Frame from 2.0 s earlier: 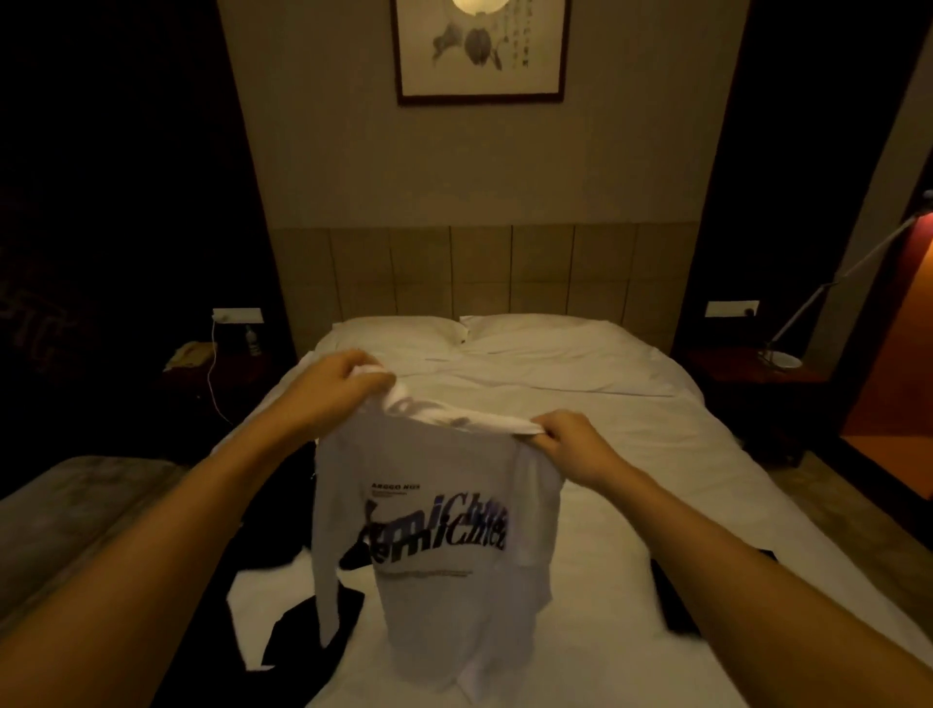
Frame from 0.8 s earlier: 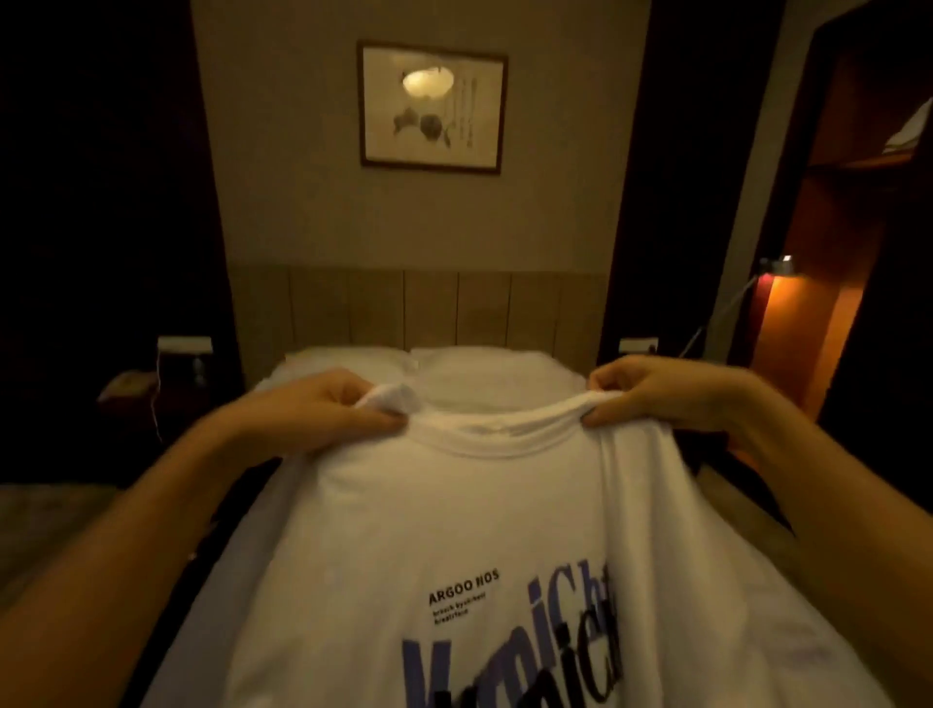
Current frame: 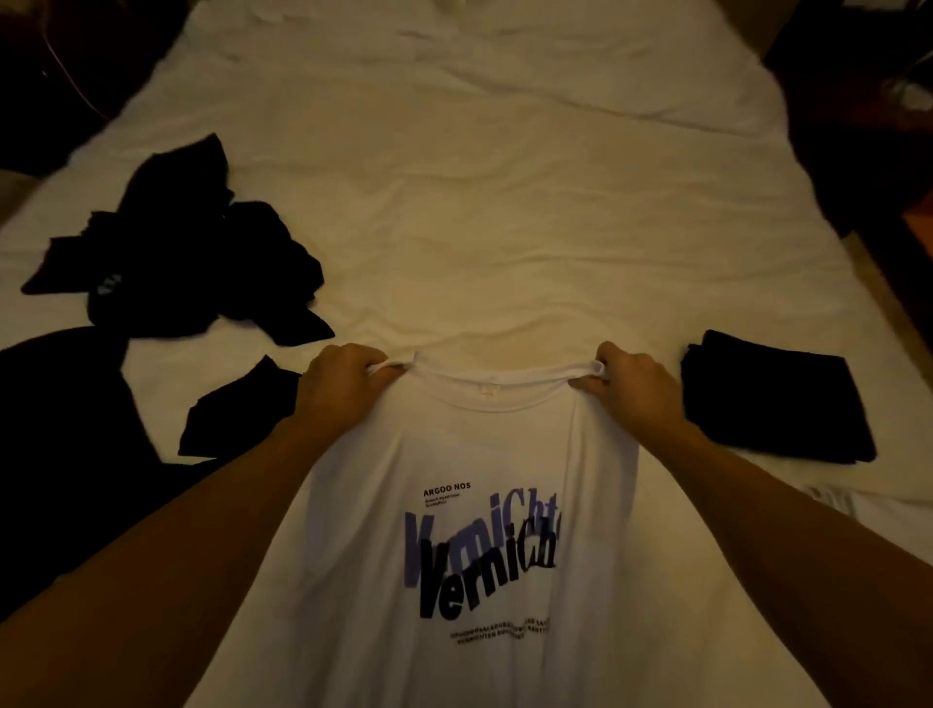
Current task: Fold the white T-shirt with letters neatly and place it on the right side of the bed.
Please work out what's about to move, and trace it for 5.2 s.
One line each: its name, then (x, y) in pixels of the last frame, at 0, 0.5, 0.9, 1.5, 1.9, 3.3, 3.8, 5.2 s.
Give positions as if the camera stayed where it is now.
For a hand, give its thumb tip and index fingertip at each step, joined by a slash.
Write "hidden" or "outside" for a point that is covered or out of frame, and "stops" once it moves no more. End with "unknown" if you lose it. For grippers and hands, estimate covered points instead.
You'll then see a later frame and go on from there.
white T-shirt with letters: (474, 613) (476, 497) (460, 493) (431, 493) (414, 490) (403, 518) (497, 527) (530, 494)
left hand: (402, 360)/(377, 392) (420, 303)/(396, 327) (368, 331)/(366, 348) (337, 434)/(344, 448) (313, 397)/(308, 413) (318, 398)/(297, 409) (605, 421)/(612, 414) (667, 399)/(644, 403)
right hand: (575, 372)/(604, 371) (543, 316)/(563, 313) (484, 339)/(496, 328) (319, 493)/(320, 504) (303, 440)/(286, 466) (335, 476)/(318, 506) (637, 502)/(620, 512) (673, 450)/(652, 441)

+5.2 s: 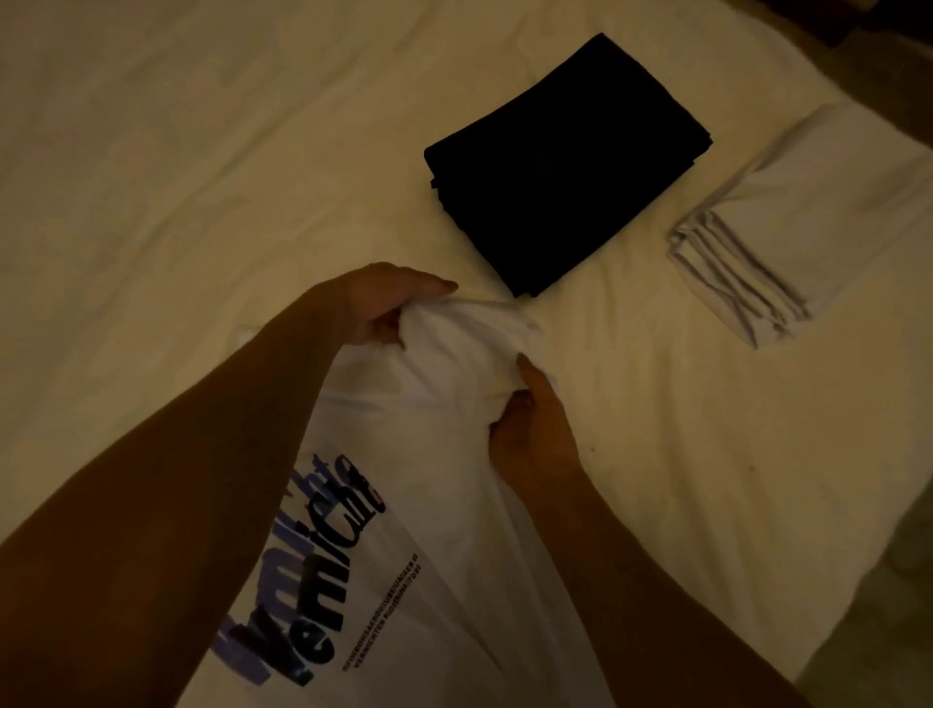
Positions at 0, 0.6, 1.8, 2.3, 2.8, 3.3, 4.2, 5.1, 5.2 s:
white T-shirt with letters: (401, 599) (414, 578) outside outside outside outside outside outside outside
left hand: (459, 292)/(446, 309) (446, 263)/(446, 239) outside outside outside outside outside outside outside
right hand: (513, 356)/(487, 354) (546, 329)/(542, 310) outside/(593, 700) outside outside outside outside outside outside

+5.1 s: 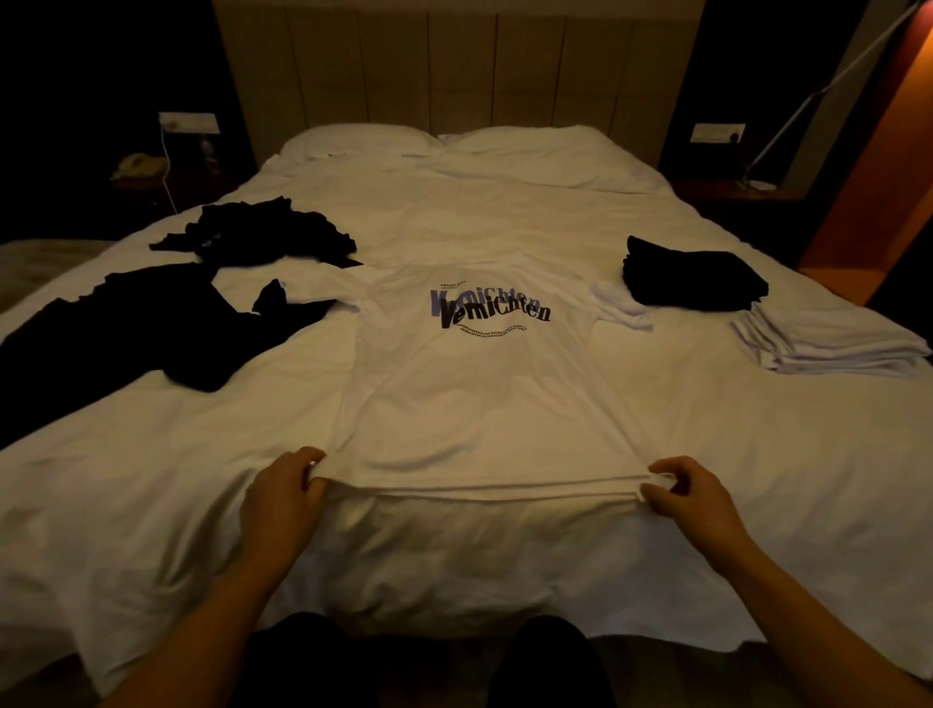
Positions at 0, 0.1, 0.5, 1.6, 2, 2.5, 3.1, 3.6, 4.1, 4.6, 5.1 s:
white T-shirt with letters: (478, 365) (477, 365) (475, 362) (482, 365) (484, 367) (503, 300) (494, 381) (491, 391) (495, 383) (491, 363) (488, 315)
left hand: (320, 472)/(323, 463) (313, 465)/(322, 462) (331, 438)/(341, 444) (305, 449)/(313, 451) (320, 476)/(332, 475) (276, 364)/(296, 351) (277, 496)/(295, 485) (296, 520)/(299, 527) (370, 404)/(371, 423) (456, 270)/(449, 264) (451, 253)/(445, 262)
right hand: (643, 490)/(648, 476) (645, 477)/(650, 477) (643, 452)/(648, 461) (677, 449)/(685, 440) (700, 455)/(694, 446) (731, 357)/(723, 342) (725, 496)/(707, 484) (711, 508)/(704, 513) (632, 409)/(636, 426) (530, 280)/(539, 278) (530, 263)/(535, 267)

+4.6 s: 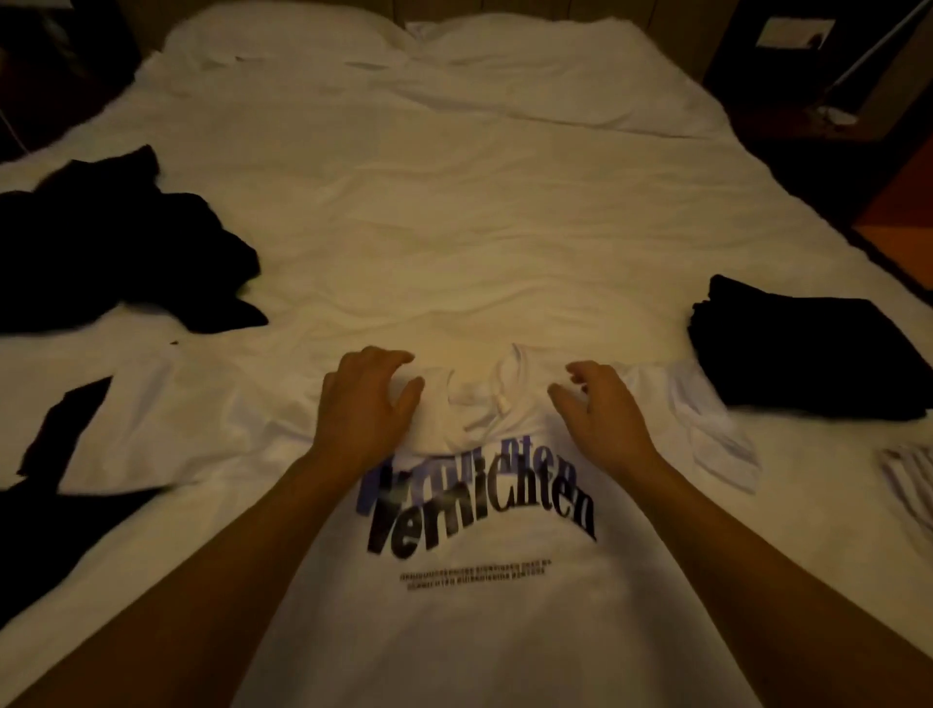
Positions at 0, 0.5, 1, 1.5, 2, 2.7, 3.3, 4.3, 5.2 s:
white T-shirt with letters: (481, 591) (477, 474) (456, 511) (434, 534) (349, 499) (329, 468) (462, 549) (585, 510) (644, 489)
left hand: (418, 376)/(406, 352) (413, 300)/(403, 315) (332, 314)/(326, 314) (145, 354)/(135, 345) (126, 334)/(117, 345) (185, 258)/(182, 268) (410, 382)/(415, 384) (689, 429)/(694, 382) (775, 303)/(781, 316)
right hand: (552, 388)/(567, 371) (547, 314)/(555, 322) (479, 341)/(488, 331) (215, 463)/(219, 495) (148, 461)/(142, 462) (196, 442)/(208, 432) (400, 478)/(388, 490) (720, 458)/(725, 473) (842, 410)/(844, 433)

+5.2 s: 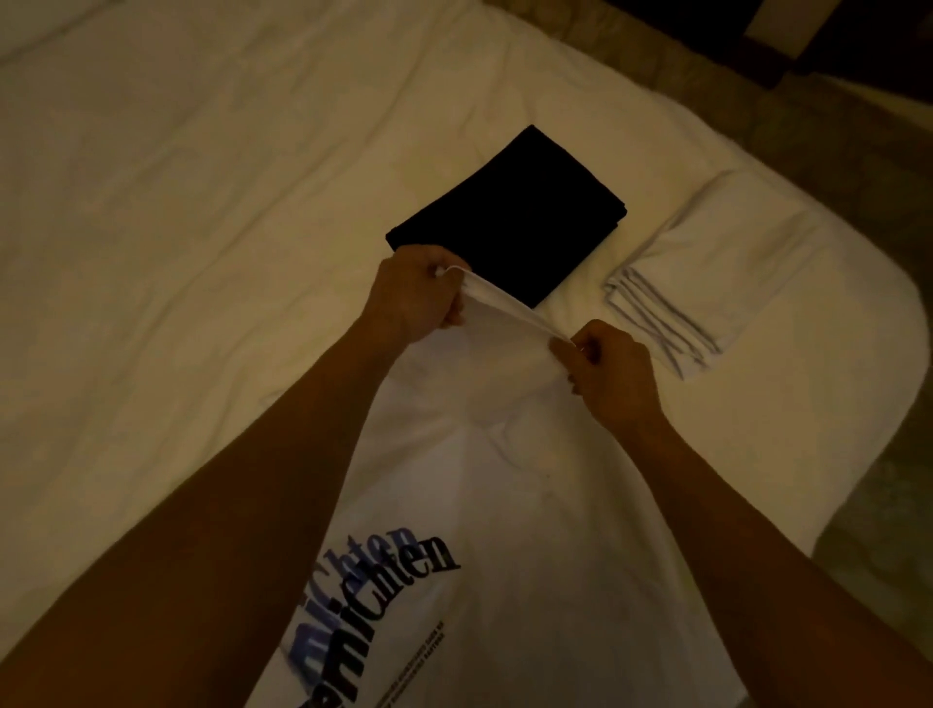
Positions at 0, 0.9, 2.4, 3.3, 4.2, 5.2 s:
white T-shirt with letters: (452, 613) (400, 677) (374, 624) (362, 657) (362, 629) (328, 577)
left hand: (449, 270)/(462, 276) (320, 505)/(310, 488) (129, 611)/(70, 616) (308, 612)/(264, 584) (100, 630)/(72, 642) (31, 518)/(42, 525)
right hand: (554, 339)/(566, 355) (427, 526)/(436, 528) (350, 365)/(373, 346) (305, 558)/(290, 514) (322, 419)/(329, 351) (241, 336)/(267, 331)

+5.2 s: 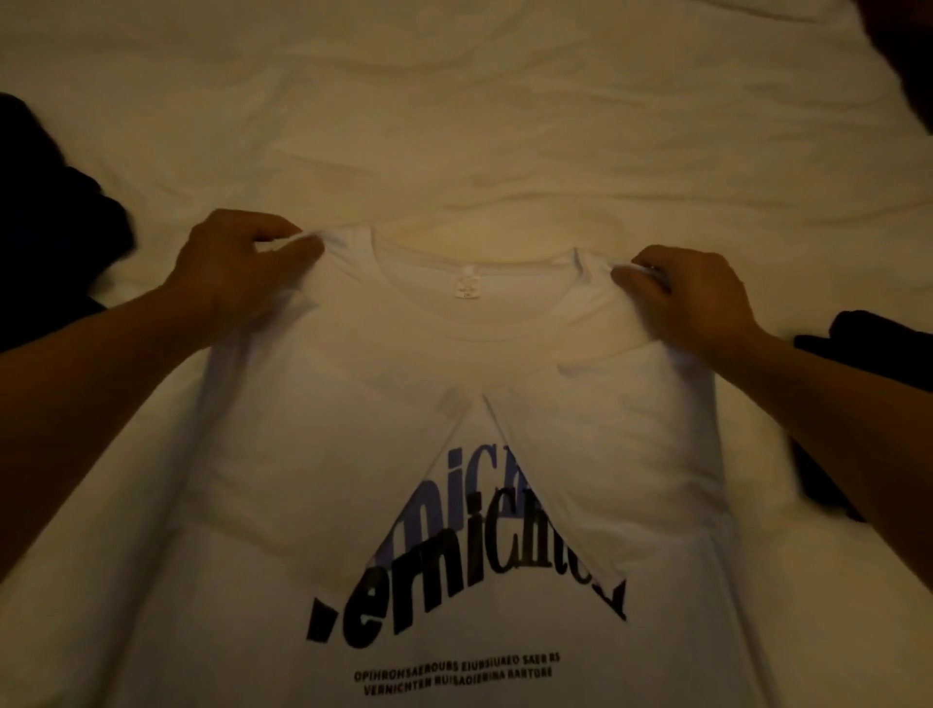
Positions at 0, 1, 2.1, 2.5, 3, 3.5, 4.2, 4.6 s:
white T-shirt with letters: (459, 569) outside outside outside (458, 677) (464, 609) (454, 600) (462, 610)
left hand: (318, 237)/(311, 252) outside/(225, 676) (190, 481)/(182, 532) (190, 464)/(191, 482) (204, 394)/(204, 392) (322, 359)/(294, 315) (246, 391)/(223, 358) (227, 373)/(213, 413)
right hand: (614, 266)/(625, 284) (700, 671)/(685, 633) (717, 477)/(723, 500) (688, 479)/(691, 499) (708, 425)/(716, 444) (638, 371)/(668, 342) (643, 407)/(675, 373) (684, 402)/(703, 432)

